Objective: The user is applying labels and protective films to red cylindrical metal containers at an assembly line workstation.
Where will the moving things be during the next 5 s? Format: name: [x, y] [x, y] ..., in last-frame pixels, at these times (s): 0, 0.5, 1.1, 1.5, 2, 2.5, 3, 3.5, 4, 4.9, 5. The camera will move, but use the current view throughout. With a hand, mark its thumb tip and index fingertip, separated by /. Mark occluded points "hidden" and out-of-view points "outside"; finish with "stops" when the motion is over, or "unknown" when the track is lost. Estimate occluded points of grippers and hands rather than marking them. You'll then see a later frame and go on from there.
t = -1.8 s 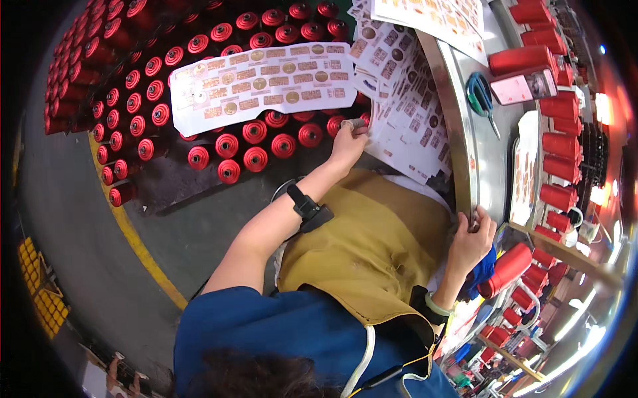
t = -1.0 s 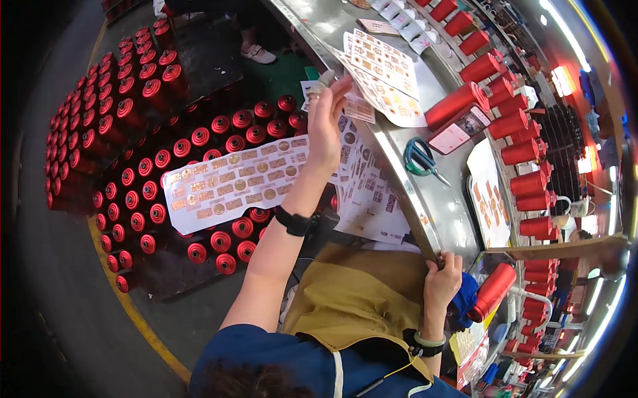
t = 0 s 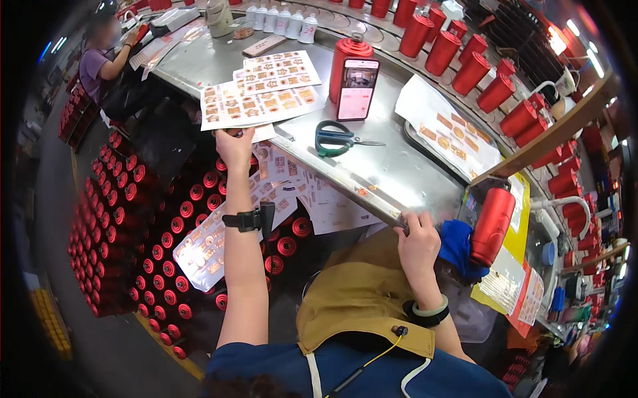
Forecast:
long decal strip with square labels: [261, 133] [255, 134] [261, 133] [284, 117] [368, 138] [410, 180] [408, 182] [389, 193] [325, 177] [509, 248] [520, 249]
left hand: [253, 126]/[229, 119] [239, 133]/[229, 127] [251, 136]/[248, 129] [259, 146]/[253, 138] [262, 149]/[265, 132] [259, 139]/[254, 133] [258, 134]/[258, 128] [254, 109]/[253, 101] [359, 218]/[359, 204] [483, 256]/[515, 211] [486, 268]/[526, 217]
right hand: [398, 231]/[405, 218] [396, 232]/[403, 219] [321, 178]/[322, 156] [310, 124]/[307, 122] [426, 157]/[424, 149] [471, 207]/[467, 208] [462, 212]/[460, 212] [444, 213]/[444, 205] [387, 219]/[379, 201] [500, 264]/[502, 252] [518, 255]/[513, 250]

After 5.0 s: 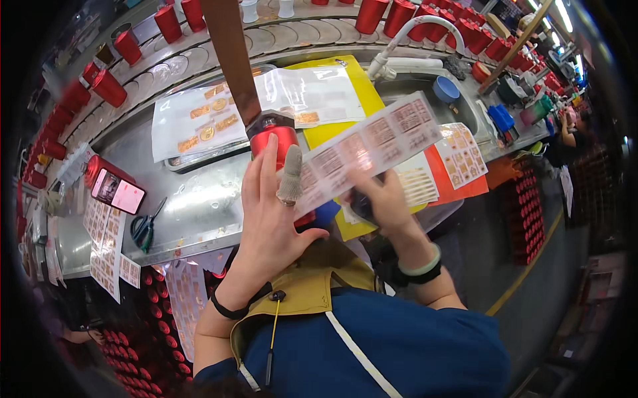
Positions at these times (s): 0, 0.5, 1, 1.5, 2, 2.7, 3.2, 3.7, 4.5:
red metal bottle with embossed sides: [275, 145] [275, 145] [275, 145] [275, 145] [275, 145] [275, 145] [275, 145] [286, 176] [284, 177]
red metal bottle: [108, 88] [108, 88] [108, 88] [148, 44] [112, 75] [169, 181] stops
long decal strip with square labels: [362, 151] [429, 107] [412, 101] stops
thin gold trim strip: hidden hidden hidden hidden hidden [371, 185] [367, 184] [366, 181] [363, 175]
dark flat scraper: [361, 204] [448, 121] [433, 139] [464, 166] [390, 162] hidden hidden hidden [398, 181]
left hand: [315, 222]/[290, 147] [253, 204]/[231, 165] [173, 72]/[141, 73] [169, 39]/[143, 41] [167, 67]/[136, 54] [179, 176]/[130, 170] [307, 240]/[259, 191] [314, 228]/[270, 187] [295, 216]/[259, 182]
right hand: [354, 169]/[350, 163] [448, 99]/[447, 104] [427, 115]/[429, 106] [447, 158]/[453, 144] [373, 155]/[370, 137] [372, 169]/[373, 160] [370, 181]/[374, 176] [382, 180]/[382, 176] [375, 182]/[376, 181]

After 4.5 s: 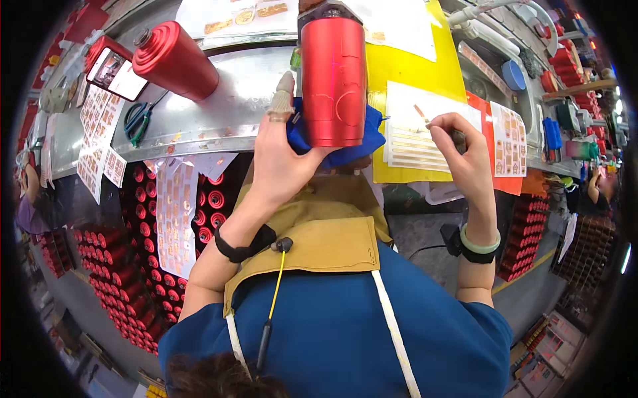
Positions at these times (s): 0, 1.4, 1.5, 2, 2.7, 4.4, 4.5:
thin gold trim strip: [423, 115] [340, 144] [340, 143] [346, 144] [351, 145] [345, 144] [344, 144]
dark flat scraper: [458, 139] [387, 149] [387, 149] [389, 149] [397, 150] stops
left hand: [327, 134]/[296, 81] [329, 144]/[293, 87] [329, 143]/[293, 86] [331, 158]/[337, 142] [320, 143]/[338, 140] [325, 142]/[329, 137] [323, 141]/[326, 136]
right hand: [433, 129]/[433, 129] [351, 143]/[359, 146] [351, 143]/[358, 147] [354, 144]/[363, 148] [362, 143]/[370, 149] stops

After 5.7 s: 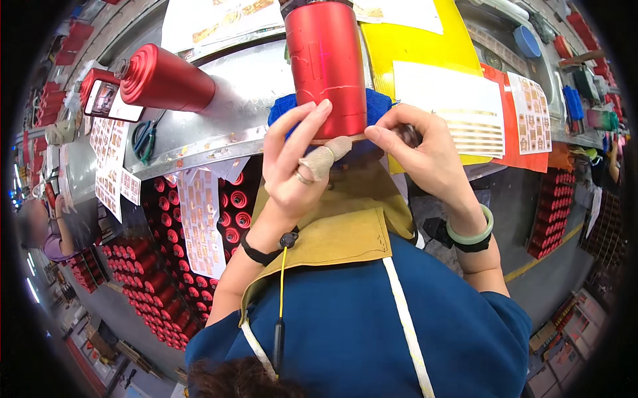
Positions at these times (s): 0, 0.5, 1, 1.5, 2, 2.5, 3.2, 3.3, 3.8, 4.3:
thin gold trim strip: [354, 137] [353, 138] [349, 138] [344, 138] [336, 139] [343, 138] stops
dark flat scraper: [407, 135] [405, 137] [406, 136] [406, 136] [400, 136] [399, 135] [387, 137] [383, 145] [393, 143] [388, 142]
left hand: [331, 140]/[326, 118] [326, 138]/[316, 112] [324, 139]/[329, 128] [321, 140]/[303, 118] [320, 141]/[301, 116] [325, 138]/[318, 113] [321, 139]/[304, 118] [320, 139]/[312, 123] [323, 138]/[309, 116] [333, 142]/[321, 116]
right hand: [370, 134]/[378, 139] [368, 136]/[378, 140] [367, 135]/[375, 140] [366, 134]/[374, 139] [361, 136]/[369, 141] [360, 134]/[369, 137] [387, 124]/[380, 115] [380, 130]/[373, 123] [375, 138]/[379, 129] [364, 141]/[379, 129]

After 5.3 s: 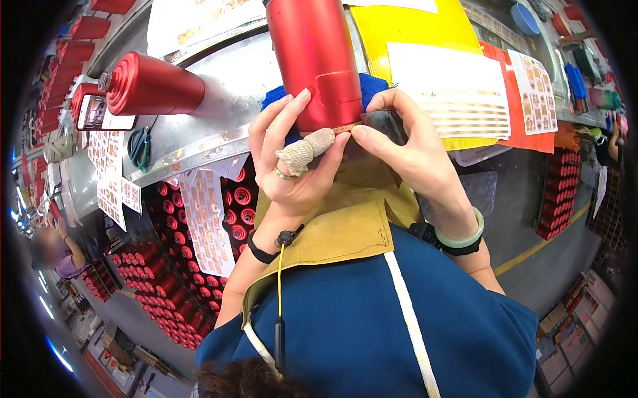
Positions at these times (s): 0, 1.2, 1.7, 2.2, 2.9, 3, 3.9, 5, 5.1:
thin gold trim strip: [342, 128] [341, 130] [337, 130] [343, 129] [320, 129] [331, 128] [324, 128] [328, 128] [317, 130]
dark flat scraper: [384, 127] [388, 130] [381, 131] [392, 127] [410, 103] [376, 126] [352, 138] stops
left hand: [341, 131]/[319, 108] [331, 130]/[316, 110] [315, 133]/[314, 114] [319, 133]/[325, 122] [337, 132]/[336, 103] [322, 134]/[314, 97] [319, 126]/[297, 79] [325, 122]/[307, 71] [315, 126]/[287, 77]
right hand: [355, 132]/[369, 117] [368, 127]/[374, 116] [352, 131]/[367, 119] [367, 122]/[376, 116] [410, 113]/[414, 88] [398, 128]/[388, 116] [380, 143]/[365, 143] stops

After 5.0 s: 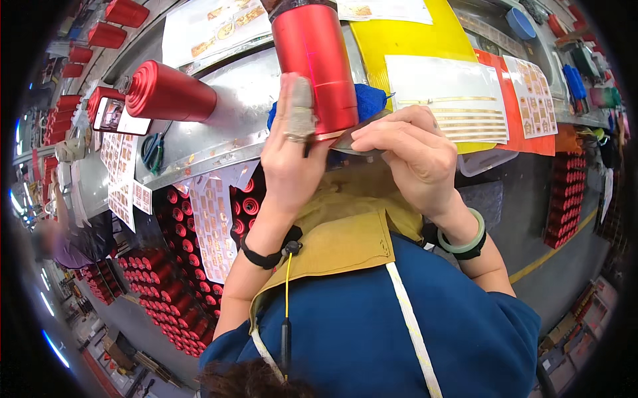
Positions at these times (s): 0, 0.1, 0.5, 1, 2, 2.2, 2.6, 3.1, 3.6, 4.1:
long decal strip with square labels: [489, 34] [489, 34] [489, 34] [489, 34] [489, 34] [489, 34] [489, 34] [489, 34] [479, 25] [471, 28]
dark flat scraper: [354, 141] [350, 143] [350, 144] [360, 150] [357, 154] [355, 163] [445, 117] hidden hidden hidden
left hand: [328, 130]/[310, 82] [319, 134]/[293, 88] [321, 135]/[286, 88] [324, 134]/[290, 89] [328, 135]/[285, 84] [323, 135]/[286, 85] [342, 136]/[278, 70] stops
right hand: [380, 144]/[364, 142] [379, 144]/[363, 142] [379, 145]/[363, 143] [386, 148]/[371, 144] [380, 155]/[368, 150] [379, 153]/[369, 149] [412, 119]/[430, 94] [516, 67]/[515, 58] [501, 29]/[498, 25] [473, 45]/[482, 44]

